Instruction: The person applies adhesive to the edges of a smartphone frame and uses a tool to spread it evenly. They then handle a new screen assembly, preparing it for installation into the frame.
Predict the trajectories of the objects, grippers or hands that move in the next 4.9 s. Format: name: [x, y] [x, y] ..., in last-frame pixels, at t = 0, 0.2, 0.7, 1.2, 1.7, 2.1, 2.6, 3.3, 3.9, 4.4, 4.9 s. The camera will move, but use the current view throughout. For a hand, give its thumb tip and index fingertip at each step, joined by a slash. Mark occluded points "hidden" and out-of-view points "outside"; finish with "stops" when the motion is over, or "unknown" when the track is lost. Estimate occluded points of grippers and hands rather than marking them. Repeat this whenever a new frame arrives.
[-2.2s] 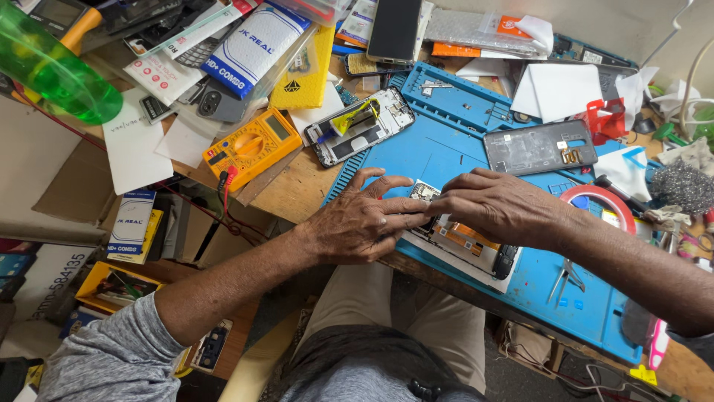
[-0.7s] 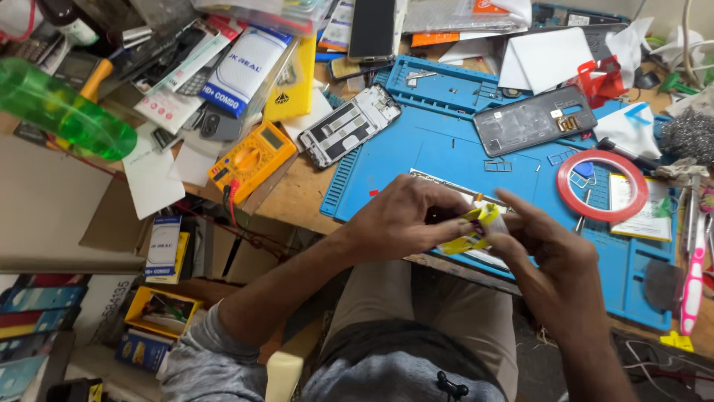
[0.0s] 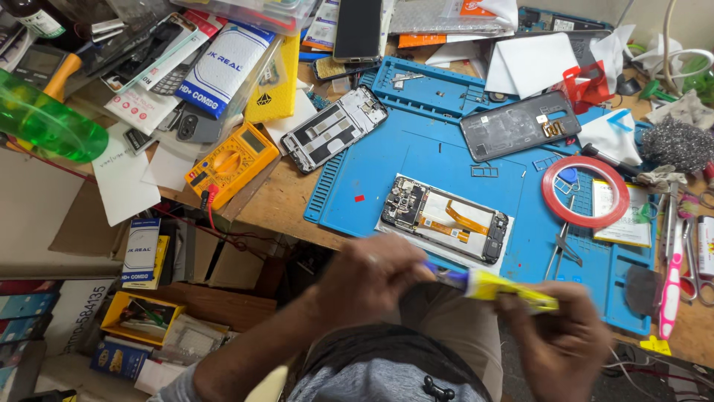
yellow glue tube: [502, 290] [600, 254] [604, 264] [590, 276] [636, 233] [522, 205] [471, 206] [471, 209] [493, 216] [502, 220] [644, 261]
small blue glue cap: [430, 268] [363, 178] [355, 169] stops
orange flex ribbon cable: [465, 217] [465, 217] [487, 227] [463, 220] [528, 224] hidden hidden hidden hidden hidden [487, 211]
left hand: [422, 264]/[423, 259] [368, 181]/[362, 172] [494, 222]/[493, 216] [556, 234]/[552, 231] [493, 265]/[512, 220] [493, 323]/[528, 273] [495, 334]/[527, 281] [494, 332]/[522, 284] [487, 326]/[519, 276] [486, 321]/[515, 272] [425, 255]/[442, 236]
right hand: [514, 292]/[534, 285] [598, 260]/[613, 257] [605, 273]/[601, 269] [582, 285]/[596, 281] [622, 236]/[634, 237] [525, 210]/[532, 195] [470, 215]/[476, 204] [471, 215]/[473, 203] [501, 221]/[503, 214] [507, 218]/[504, 215] [633, 240]/[655, 239]

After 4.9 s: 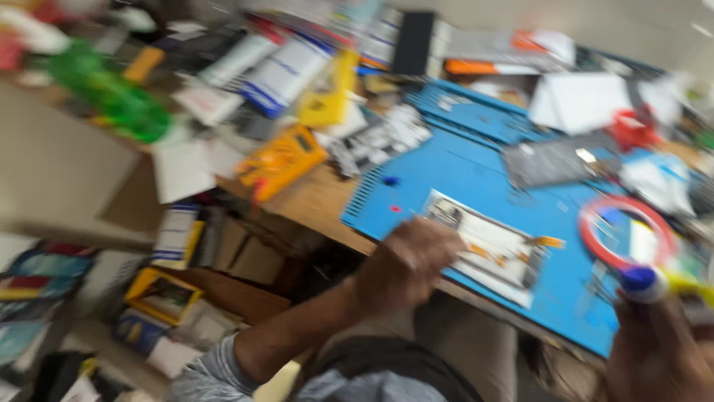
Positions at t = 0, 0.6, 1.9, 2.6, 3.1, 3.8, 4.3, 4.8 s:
yellow glue tube: [667, 285] [610, 275] [541, 274] [543, 282] [539, 283] [397, 144] stops
small blue glue cap: [390, 180] [378, 172] [480, 258] [484, 260] [480, 273] [410, 200] [367, 155] [367, 155]
orange flex ribbon cable: [546, 242] [546, 242] [546, 242] [546, 242] [546, 242] [486, 237] [443, 233] [439, 232]
left hand: [441, 265]/[459, 246] [383, 180]/[385, 170] [469, 258]/[468, 246] [469, 259]/[474, 252] [479, 292]/[489, 255] [382, 155]/[380, 132] [408, 246]/[419, 225] [405, 244]/[419, 225]
right hand: [654, 265]/[676, 265] [589, 280]/[605, 271] [532, 275]/[529, 257] [530, 281]/[536, 269] [529, 289]/[533, 277] [522, 255]/[522, 230] [458, 241]/[448, 216] [465, 241]/[437, 212]

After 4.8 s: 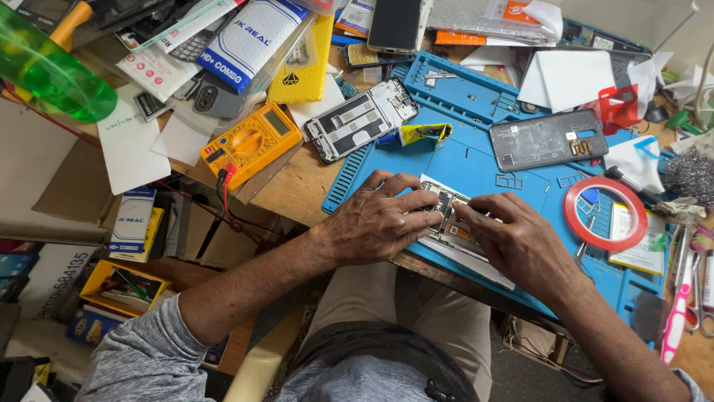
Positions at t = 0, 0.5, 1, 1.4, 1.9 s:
right hand: [481, 234]/[456, 204] [475, 237]/[455, 213] [476, 234]/[450, 214] [481, 239]/[452, 221] [534, 246]/[502, 229]

